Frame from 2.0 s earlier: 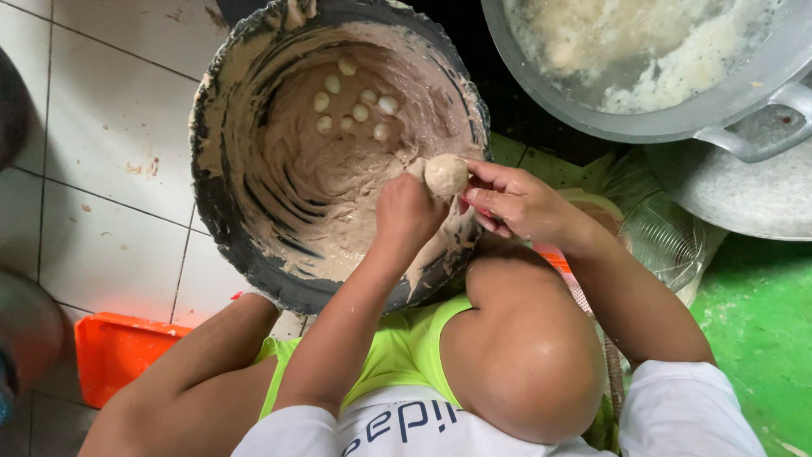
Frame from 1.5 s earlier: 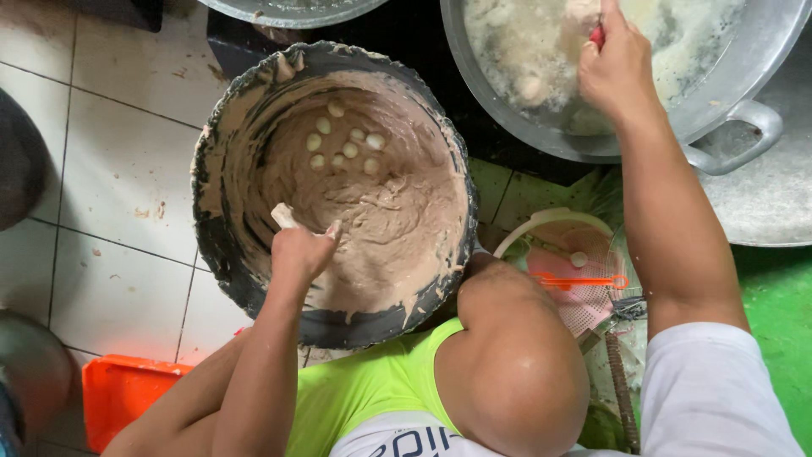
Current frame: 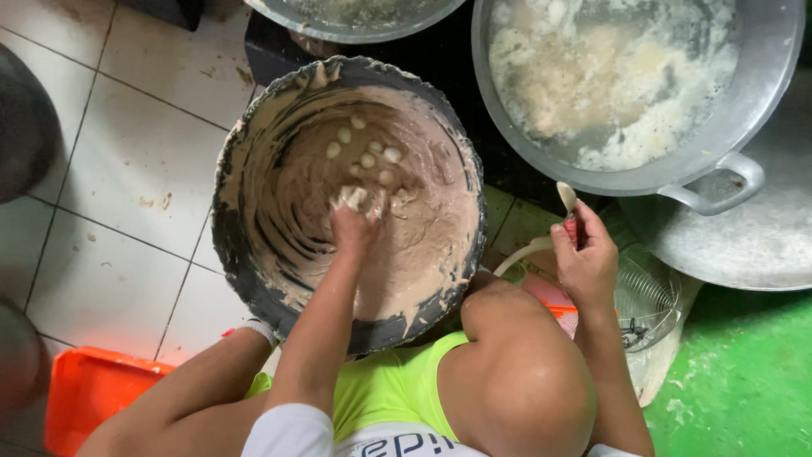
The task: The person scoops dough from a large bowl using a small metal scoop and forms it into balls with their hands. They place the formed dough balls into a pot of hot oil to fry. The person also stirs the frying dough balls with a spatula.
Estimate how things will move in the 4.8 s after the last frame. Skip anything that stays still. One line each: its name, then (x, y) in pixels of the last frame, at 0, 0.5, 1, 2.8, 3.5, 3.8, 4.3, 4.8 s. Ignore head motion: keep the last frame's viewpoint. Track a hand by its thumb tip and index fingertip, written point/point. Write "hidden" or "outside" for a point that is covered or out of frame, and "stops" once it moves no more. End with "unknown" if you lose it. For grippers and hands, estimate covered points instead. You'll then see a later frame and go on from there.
small metal scoop with red handle: (570, 213) (519, 192) (461, 215) hidden (516, 212) (506, 220) (498, 215) (459, 222)
beige dough ball: hidden (414, 202) (437, 217) hidden hidden hidden hidden hidden
beige dough ball: hidden hidden hidden hidden hidden hidden (416, 212) (438, 222)
left hand: (381, 197)/(367, 194) (440, 207)/(424, 192) (456, 218)/(440, 202) (409, 235)/(400, 249) (427, 206)/(411, 194) (425, 209)/(402, 207) (443, 220)/(427, 200) (456, 225)/(445, 212)
right hand: (556, 226)/(570, 201) (521, 212)/(526, 195) (474, 233)/(464, 198) unknown

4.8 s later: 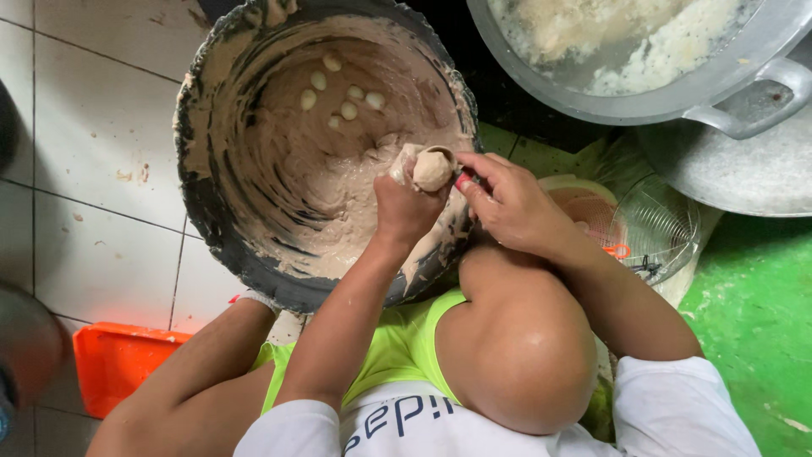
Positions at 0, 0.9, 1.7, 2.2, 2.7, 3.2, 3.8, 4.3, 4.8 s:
small metal scoop with red handle: (454, 169) (622, 66) (653, 71) (558, 113) (466, 156) (454, 187) outside (539, 62) (459, 155)
beige dough ball: (431, 170) (600, 52) hidden hidden hidden hidden hidden hidden hidden
beige dough ball: hidden hidden hidden (398, 152) (411, 166) (432, 176) outside hidden hidden
left hand: (452, 171)/(439, 158) (384, 187)/(376, 172) (414, 198)/(404, 201) (427, 156)/(405, 135) (443, 164)/(415, 135) (450, 182)/(441, 173) (354, 181)/(347, 188) (317, 146)/(285, 151) (367, 134)/(359, 142)
right hand: (461, 183)/(451, 156) (620, 78)/(625, 53) (646, 97)/(665, 75) (554, 131)/(567, 110) (481, 172)/(472, 140) (457, 189)/(441, 175) outside outside (480, 161)/(485, 148)

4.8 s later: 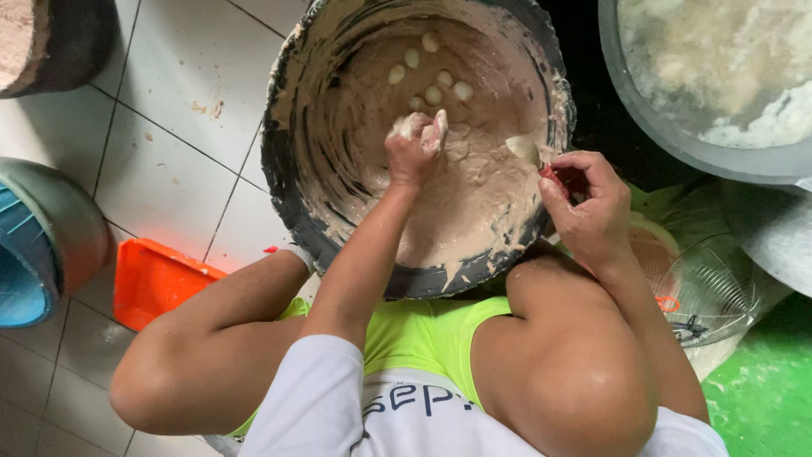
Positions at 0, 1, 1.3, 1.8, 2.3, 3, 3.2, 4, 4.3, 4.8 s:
small metal scoop with red handle: (537, 164) (515, 169) (512, 180) (693, 11) (662, 63) (620, 134) (558, 138) (513, 167) (510, 176) outside
beige dough ball: hidden (489, 162) (494, 161) outside hidden hidden hidden hidden hidden hidden
beige dough ball: hidden hidden hidden hidden hidden hidden (459, 139) (487, 158) (493, 157) outside
left hand: (440, 119)/(429, 125) (505, 166)/(492, 149) (491, 183)/(476, 178) (431, 171)/(397, 146) (433, 177)/(417, 181) (478, 128)/(460, 115) (489, 143)/(468, 120) (505, 161)/(489, 142) (491, 176)/(478, 153) (459, 158)/(447, 143)
right hand: (558, 174)/(567, 162) (521, 181)/(511, 156) (515, 180)/(496, 170) (685, 24)/(673, 20) unknown

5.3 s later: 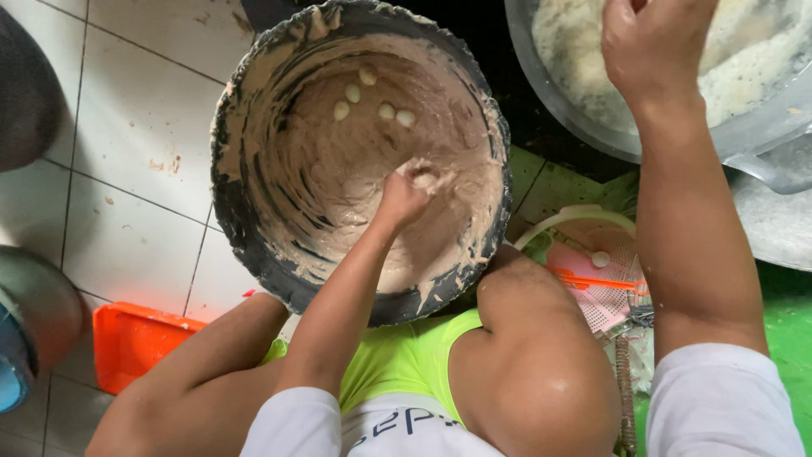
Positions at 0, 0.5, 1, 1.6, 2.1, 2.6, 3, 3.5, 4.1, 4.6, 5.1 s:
small metal scoop with red handle: (545, 73) (517, 148) (473, 172) (478, 172) outside (567, 78) (506, 152) (482, 170) (471, 205) (494, 188) (575, 149)
beige dough ball: hidden (423, 168) (432, 176) (459, 154) outside hidden hidden hidden hidden hidden hidden
beige dough ball: hidden hidden hidden hidden hidden hidden (429, 169) (435, 175) (451, 191) hidden hidden
left hand: (444, 178)/(435, 169) (459, 170)/(435, 143) (457, 172)/(437, 149) (446, 182)/(423, 184) (447, 207)/(437, 191) (432, 158)/(436, 176) (460, 170)/(439, 145) (468, 175)/(441, 146) (466, 200)/(451, 189) (324, 203)/(309, 205) (445, 228)/(425, 228)
right hand: outside/(642, 12) (527, 165)/(531, 146) (491, 197)/(481, 153) (475, 180)/(458, 164) (647, 2)/outside outside/(679, 1) (515, 167)/(515, 147) (497, 190)/(487, 145) (479, 206)/(457, 191) (497, 200)/(489, 166) (577, 160)/(581, 143)

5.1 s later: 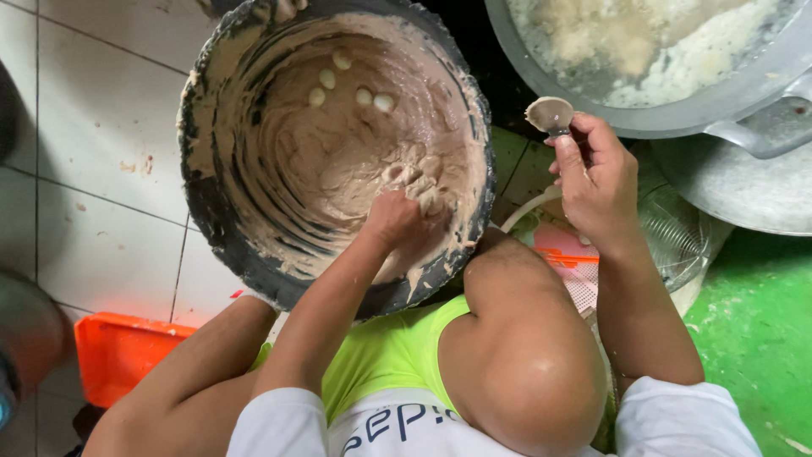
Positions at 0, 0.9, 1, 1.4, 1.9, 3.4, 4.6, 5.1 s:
small metal scoop with red handle: (556, 127) (492, 160) (485, 162) (468, 178) (490, 175) (651, 70) (481, 153) (468, 183)
beige dough ball: hidden (426, 168) (429, 170) (442, 178) (474, 154) hidden hidden hidden
beige dough ball: hidden hidden hidden hidden hidden hidden (433, 158) (449, 166)
left hand: (432, 216)/(411, 217) (458, 172)/(435, 142) (463, 172)/(438, 143) (461, 182)/(447, 167) (435, 207)/(409, 213) (405, 149)/(393, 152) (467, 163)/(438, 131) (454, 177)/(448, 167)
right hand: (559, 138)/(562, 121) (503, 175)/(504, 154) (495, 178)/(493, 149) (472, 195)/(467, 167) (491, 173)/(476, 162) (661, 105)/(670, 92) (491, 172)/(490, 129) (467, 188)/(450, 170)

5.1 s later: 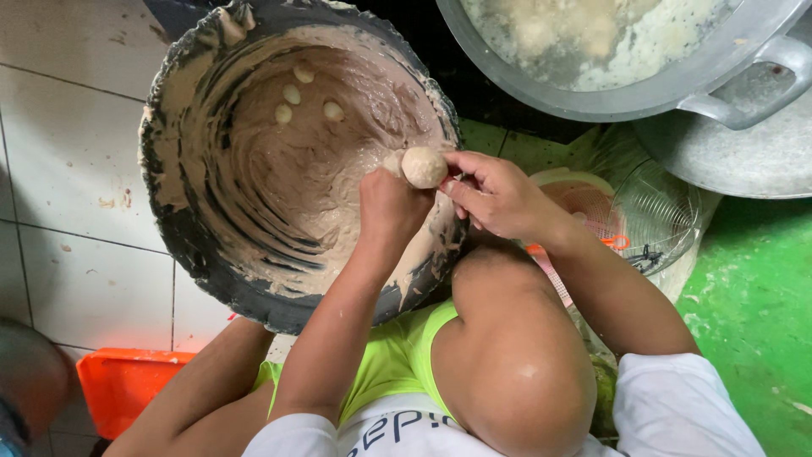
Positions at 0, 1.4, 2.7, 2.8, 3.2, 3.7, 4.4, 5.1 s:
small metal scoop with red handle: (444, 182) (622, 51) (445, 198) (447, 194) (561, 92) (581, 58) (569, 108) (489, 129)
beige dough ball: hidden hidden (425, 183) (428, 180) (546, 72) hidden hidden hidden
left hand: (431, 175)/(424, 166) (375, 156)/(358, 153) (447, 195)/(433, 178) (436, 195)/(423, 181) (391, 184)/(376, 208) (329, 159)/(288, 144) (336, 132)/(327, 138) (403, 152)/(388, 137)
right hand: (443, 187)/(425, 170) (615, 74)/(627, 57) (450, 202)/(430, 181) (447, 197)/(430, 194) (560, 103)/(547, 80) (599, 78)/(607, 65) (578, 129)/(590, 116) (494, 147)/(501, 123)

